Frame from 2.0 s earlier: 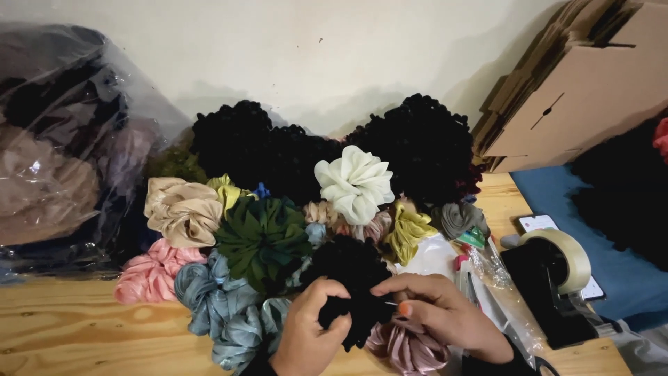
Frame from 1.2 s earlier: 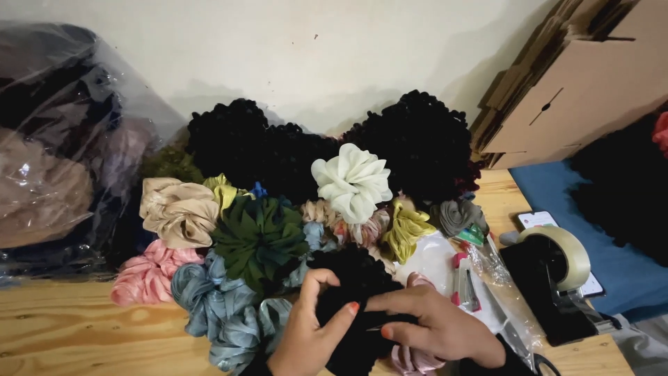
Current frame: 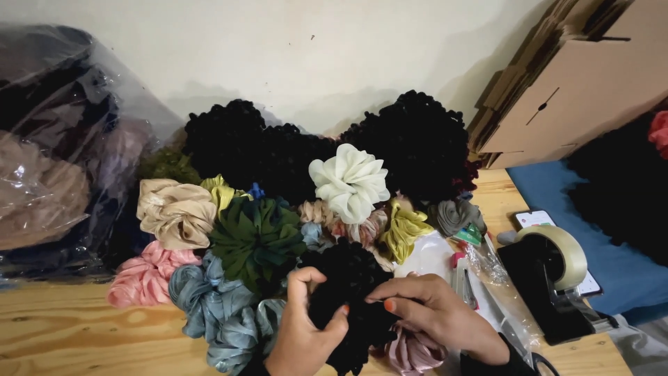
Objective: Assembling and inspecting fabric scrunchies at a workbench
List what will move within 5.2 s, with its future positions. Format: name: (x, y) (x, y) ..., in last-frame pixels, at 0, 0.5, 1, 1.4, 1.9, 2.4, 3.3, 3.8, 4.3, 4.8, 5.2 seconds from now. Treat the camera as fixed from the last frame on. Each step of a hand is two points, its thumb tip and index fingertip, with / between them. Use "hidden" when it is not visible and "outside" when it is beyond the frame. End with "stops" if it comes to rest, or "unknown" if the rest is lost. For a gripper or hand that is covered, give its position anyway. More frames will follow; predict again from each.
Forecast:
small metal thread snips: (381, 301) (383, 302) (384, 302) (373, 333) (374, 307) (387, 292) (389, 278) (377, 312) (370, 318) (398, 317) (370, 310)
left hand: (344, 306)/(325, 280) (344, 304)/(331, 253) (342, 305)/(335, 287) (344, 299)/(322, 302) (348, 312)/(329, 304) (349, 311)/(329, 303) (353, 318)/(338, 302) (318, 286)/(319, 313) (332, 297)/(346, 276) (349, 310)/(334, 292) (352, 313)/(341, 285)
right hand: (387, 301)/(369, 301) (388, 300)/(365, 294) (390, 303)/(367, 277) (378, 331)/(359, 315) (381, 305)/(364, 302) (394, 290)/(372, 284) (396, 280)/(377, 274) (382, 311)/(360, 290) (371, 315)/(348, 304) (405, 316)/(378, 307) (375, 310)/(357, 305)

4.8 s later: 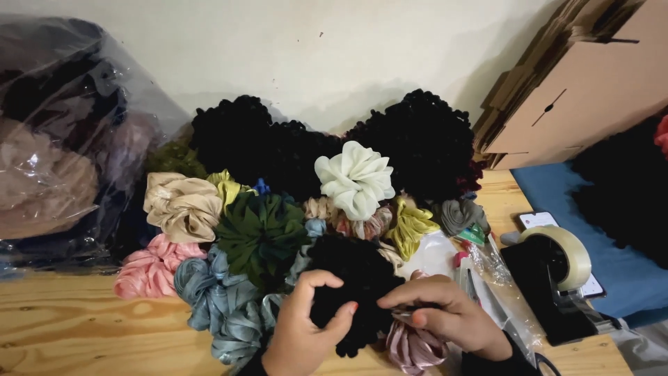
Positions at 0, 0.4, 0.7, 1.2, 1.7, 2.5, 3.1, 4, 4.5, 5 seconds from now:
black ruffled scrunchie: (351, 292) (353, 292) (354, 294) (349, 295) (350, 299) (345, 276) (345, 279) (350, 280) (348, 283) (346, 284)
small metal thread snips: (403, 312) (375, 305) (383, 297) (371, 326) (376, 297) (358, 275) (367, 273) (369, 274) (368, 274) (365, 279)
left hand: (354, 306)/(339, 288) (356, 308)/(345, 281) (347, 297)/(344, 277) (330, 280)/(320, 282) (348, 289)/(342, 265) (342, 272)/(334, 236) (346, 278)/(326, 234) (341, 291)/(342, 280) (344, 279)/(340, 280) (343, 277)/(328, 268)
right hand: (410, 312)/(383, 302) (380, 305)/(362, 300) (388, 296)/(368, 296) (373, 323)/(350, 299) (383, 295)/(360, 283) (361, 277)/(346, 270) (373, 276)/(356, 261) (372, 273)/(354, 273) (372, 276)/(354, 274) (371, 280)/(354, 279)

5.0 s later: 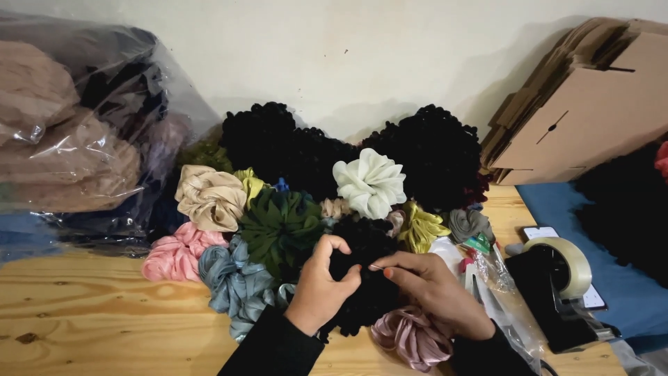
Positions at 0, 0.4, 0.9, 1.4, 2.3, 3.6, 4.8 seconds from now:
small metal thread snips: (380, 268) (385, 260) (380, 265) (388, 259) (385, 272) (393, 262) (373, 291)
left hand: (358, 268)/(344, 259) (361, 269)/(349, 256) (360, 267)/(341, 226) (349, 277)/(358, 263) (359, 271)/(350, 253) (345, 276)/(347, 282) (357, 260)/(346, 254)
right hand: (385, 269)/(369, 269) (391, 261)/(373, 252) (386, 265)/(368, 262) (394, 260)/(376, 249) (389, 273)/(371, 265) (400, 264)/(382, 256) (380, 292)/(359, 276)

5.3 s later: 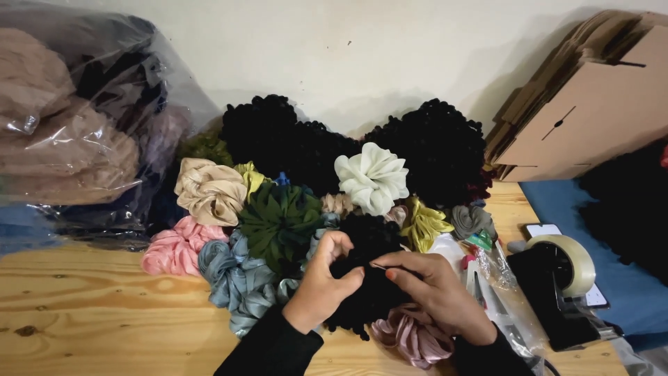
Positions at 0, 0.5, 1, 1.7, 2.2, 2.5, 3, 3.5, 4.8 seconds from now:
small metal thread snips: (382, 268) (388, 264) (391, 267) (389, 263) (388, 267) (388, 273) (384, 283) (388, 263) (389, 262)
left hand: (361, 268)/(350, 252) (355, 260)/(349, 221) (350, 265)/(357, 256) (351, 272)/(360, 272) (348, 271)/(353, 268) (363, 266)/(337, 270) (355, 260)/(339, 252) (362, 266)/(344, 251) (360, 265)/(340, 268)
right hand: (388, 271)/(371, 266) (395, 264)/(378, 261) (399, 269)/(380, 260) (396, 264)/(378, 259) (395, 268)/(377, 266) (394, 270)/(375, 268) (391, 284)/(372, 266) (396, 263)/(378, 256) (396, 261)/(378, 263)

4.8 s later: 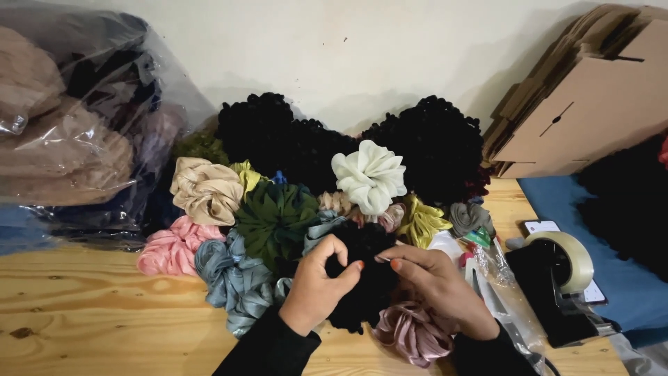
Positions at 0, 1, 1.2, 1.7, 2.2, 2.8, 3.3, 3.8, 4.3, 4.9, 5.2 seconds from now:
small metal thread snips: (386, 260) (384, 261) (384, 261) (396, 250) (382, 268) (399, 267) (382, 266) (377, 266) (387, 264) (392, 258) (385, 265)
left hand: (358, 263)/(337, 267) (356, 264)/(351, 240) (354, 261)/(349, 241) (349, 266)/(351, 264) (364, 263)/(355, 227) (344, 273)/(351, 273) (349, 284)/(360, 284) (352, 262)/(341, 285) (346, 273)/(324, 277) (338, 272)/(353, 259) (343, 277)/(357, 270)
right hand: (393, 259)/(376, 262) (390, 263)/(372, 261) (389, 264)/(372, 256) (403, 254)/(383, 240) (386, 271)/(370, 259) (404, 269)/(383, 260) (388, 267)/(372, 264) (383, 267)/(365, 262) (392, 265)/(377, 262) (400, 259)/(382, 254) (388, 265)/(369, 262)

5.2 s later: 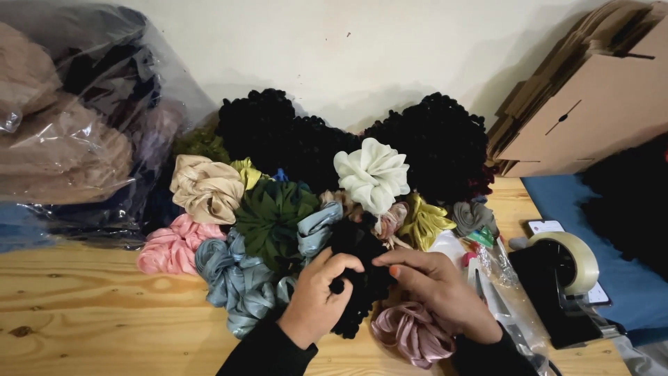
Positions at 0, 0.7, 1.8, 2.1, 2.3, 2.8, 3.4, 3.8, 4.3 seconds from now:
small metal thread snips: (387, 266) (372, 279) (394, 260) (380, 273) (383, 270) (382, 265) (388, 262) (383, 267) (398, 264)
left hand: (344, 278)/(359, 271) (347, 263)/(340, 276) (355, 278)/(344, 224) (352, 274)/(344, 256) (354, 269)/(338, 268) (355, 281)/(345, 272) (352, 278)/(342, 267) (353, 282)/(356, 227) (347, 287)/(353, 270)
right hand: (390, 266)/(372, 263) (379, 280)/(362, 265) (402, 261)/(383, 256) (388, 274)/(370, 262) (390, 272)/(370, 266) (389, 267)/(371, 264) (396, 261)/(378, 262) (389, 270)/(376, 274) (404, 264)/(388, 263)

